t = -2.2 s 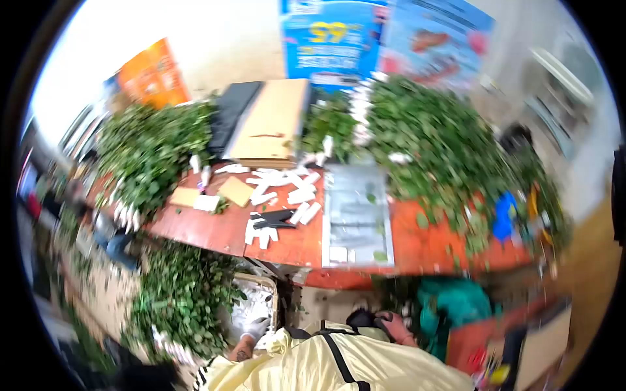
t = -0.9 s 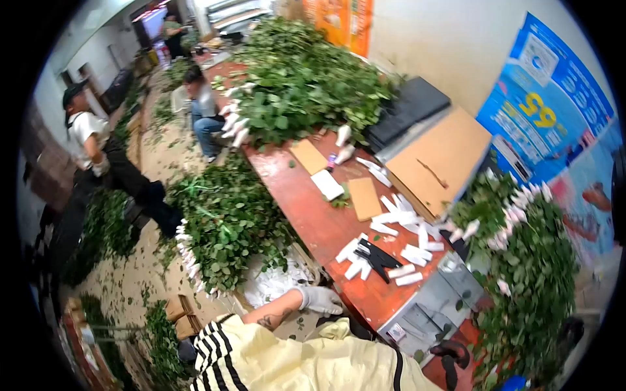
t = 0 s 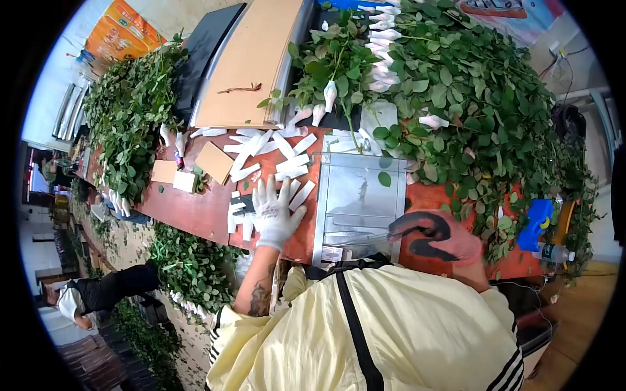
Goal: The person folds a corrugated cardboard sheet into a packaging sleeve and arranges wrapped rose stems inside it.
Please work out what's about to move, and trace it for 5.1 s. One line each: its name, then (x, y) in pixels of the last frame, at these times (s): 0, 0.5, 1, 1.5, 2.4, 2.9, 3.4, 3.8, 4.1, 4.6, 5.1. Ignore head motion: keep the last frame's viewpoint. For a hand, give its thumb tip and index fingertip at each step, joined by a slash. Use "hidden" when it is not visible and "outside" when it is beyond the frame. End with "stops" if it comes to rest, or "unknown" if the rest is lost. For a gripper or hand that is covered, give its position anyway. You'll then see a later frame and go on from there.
large brown cardboard sheet: (246, 64) (246, 64) (246, 64) (246, 64) (246, 64) (244, 62) (254, 40) (258, 44) (261, 45) (250, 66) (237, 82)
clear plastic sheet: (362, 200) (362, 200) (360, 178) (355, 195) (359, 194) (357, 203) (353, 205) (355, 206) (364, 211) stops
left hand: (299, 208)/(286, 180) (295, 186)/(275, 161) (360, 245)/(355, 224) (363, 242)/(351, 230) (344, 246)/(348, 232) (200, 112)/(204, 102) (198, 114)/(205, 99) (203, 114)/(207, 105) (255, 113)/(259, 94) (232, 135)/(221, 110) (316, 279)/(313, 265)
right hand: (419, 252)/(401, 227) (436, 246)/(431, 223) (378, 250)/(378, 216) (366, 252)/(373, 225) (369, 251)/(375, 228) (370, 250)/(377, 228) (368, 249)/(376, 226) (369, 250)/(381, 228) (397, 299)/(424, 274) (421, 345)/(425, 333) (391, 247)/(395, 240)

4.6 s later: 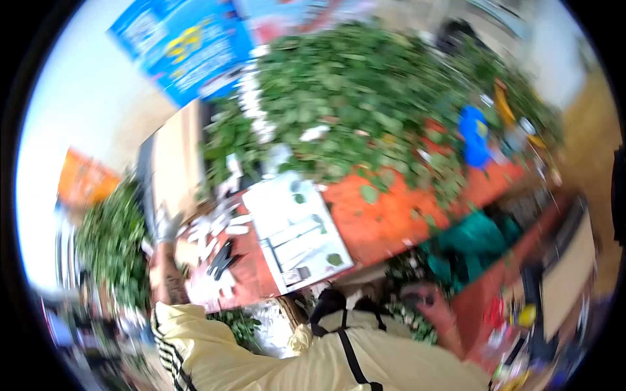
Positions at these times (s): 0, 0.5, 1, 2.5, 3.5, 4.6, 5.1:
black corrugated sheet: hidden hidden hidden (257, 384) (316, 361) (289, 204) (293, 222)
large brown cardboard sheet: (176, 164) (173, 179) stops
left hand: (177, 212)/(164, 198) (283, 293)/(274, 282) (281, 291)/(275, 279) (227, 390)/(220, 380) (288, 362)/(292, 346) (266, 236)/(282, 234) (250, 243)/(258, 238)
right hand: (408, 302)/(405, 290) (360, 247)/(361, 240) (369, 238)/(370, 231) (275, 385)/(267, 384) (385, 371)/(352, 361) (293, 224)/(277, 218) (285, 238)/(272, 227)

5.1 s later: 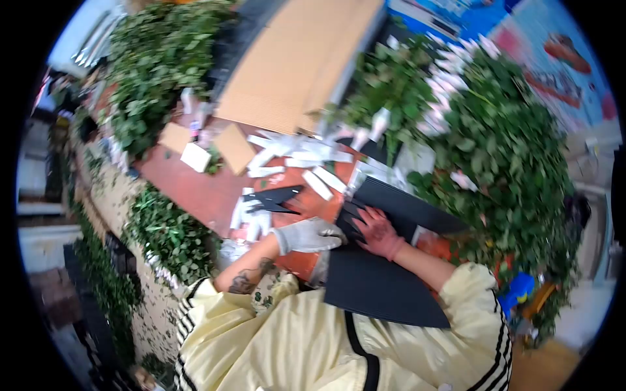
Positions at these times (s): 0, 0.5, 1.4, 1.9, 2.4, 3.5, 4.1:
black corrugated sheet: (383, 249) (394, 212) (395, 208) (392, 209) (369, 262) (375, 246) (379, 243)
small brown cardboard piece: (234, 148) (234, 148) (231, 139) (212, 136) (341, 219) (400, 240) (383, 234)
left hand: (335, 244)/(343, 236) (262, 155)/(240, 136) (245, 155)/(228, 143) (221, 160)/(190, 136) (229, 309)/(312, 252) (342, 262)/(351, 249) (343, 262)/(350, 246)
right hand: (357, 242)/(354, 220) (364, 234)/(364, 212) (364, 231)/(364, 211) (363, 234)/(362, 211) (401, 250)/(404, 199) (417, 236)/(410, 240) (399, 237)/(393, 238)

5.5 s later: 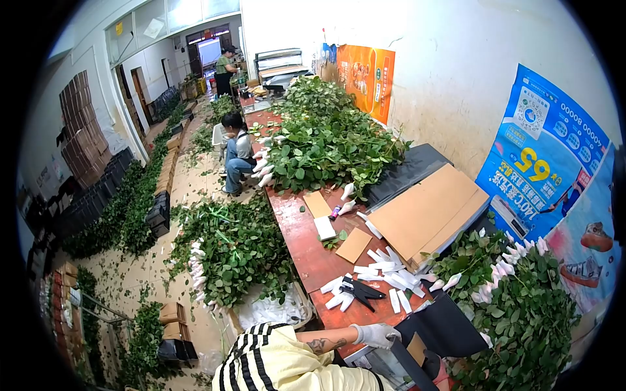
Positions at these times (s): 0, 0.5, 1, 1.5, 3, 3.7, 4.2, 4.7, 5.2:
black corrugated sheet: (424, 344) (425, 344) (423, 342) (425, 335) (422, 341) (414, 346) stops
small brown cardboard piece: (417, 349) (417, 349) (416, 349) (423, 337) (418, 349) (406, 341) (405, 335) stops
left hand: (389, 346)/(399, 341) (389, 343)/(399, 341) (386, 343)/(397, 341) (389, 330)/(396, 329) (382, 331)/(390, 329) (374, 344)/(382, 340) (381, 325)/(395, 328) (374, 331)/(389, 325) (377, 326)/(389, 329)
right hand: (429, 351)/(423, 351) (433, 352)/(424, 351) (440, 356)/(427, 352) (438, 334)/(429, 331) (433, 342)/(424, 339) (418, 340)/(416, 341) (416, 337)/(417, 338) stops

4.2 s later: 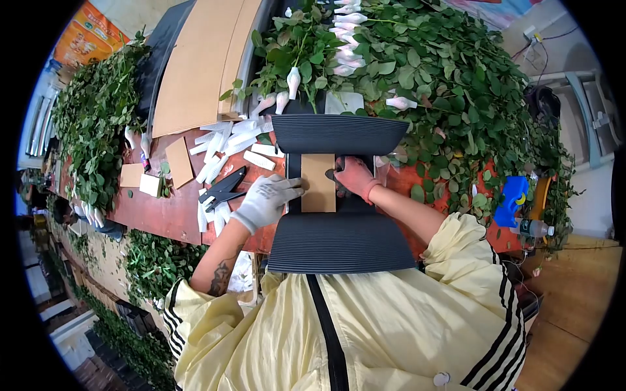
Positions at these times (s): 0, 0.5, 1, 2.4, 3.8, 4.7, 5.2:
black corrugated sheet: (337, 192) (335, 192) (333, 191) (337, 193) (344, 180) (343, 182) (349, 179)
bunch of wrapped roses: hidden hidden hidden hidden (431, 12) (426, 25) (427, 9)
left hand: (283, 203)/(299, 191) (284, 214)/(292, 192) (282, 206)/(297, 194) (286, 213)/(298, 200) (327, 229)/(325, 217) (325, 219)/(322, 215) (327, 206)/(325, 212)
right hand: (332, 172)/(335, 171) (332, 171)/(334, 170) (328, 175)/(336, 166) (325, 207)/(316, 199) (394, 18)/(393, 11) (413, 18)/(413, 11) (411, 3)/outside

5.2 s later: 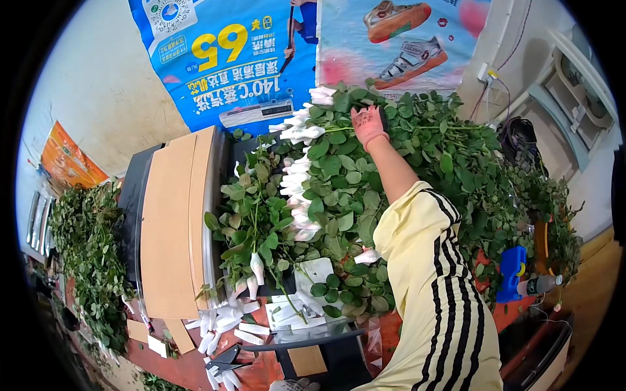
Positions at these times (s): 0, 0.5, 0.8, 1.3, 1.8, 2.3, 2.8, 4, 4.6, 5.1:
black corrugated sheet: (331, 360) (329, 362) (330, 363) (328, 366) (333, 364) (333, 365) (337, 371) (325, 361) (333, 362) (336, 372)
bunch of wrapped roses: (377, 127) (428, 92) (451, 150) (426, 249) (407, 224) (407, 224) (407, 224) (405, 173) (417, 175) (435, 228)
bunch of wrapped roses: hidden hidden hidden (421, 138) (395, 117) (427, 95) (416, 196) (408, 148) (427, 154) (446, 192)
left hand: (314, 389)/(314, 390) outside outside outside/(318, 386) outside/(314, 369) (316, 386)/(315, 364) outside/(330, 380) outside/(333, 376) outside/(336, 379) outside/(320, 379)
right hand: (359, 118)/(356, 108) (419, 78)/(413, 72) (437, 136)/(430, 125) (412, 245)/(414, 218) (369, 132)/(365, 101) (418, 88)/(411, 75) (392, 216)/(392, 185) (391, 160)/(390, 138) (393, 169)/(387, 146) (321, 340)/(309, 299)

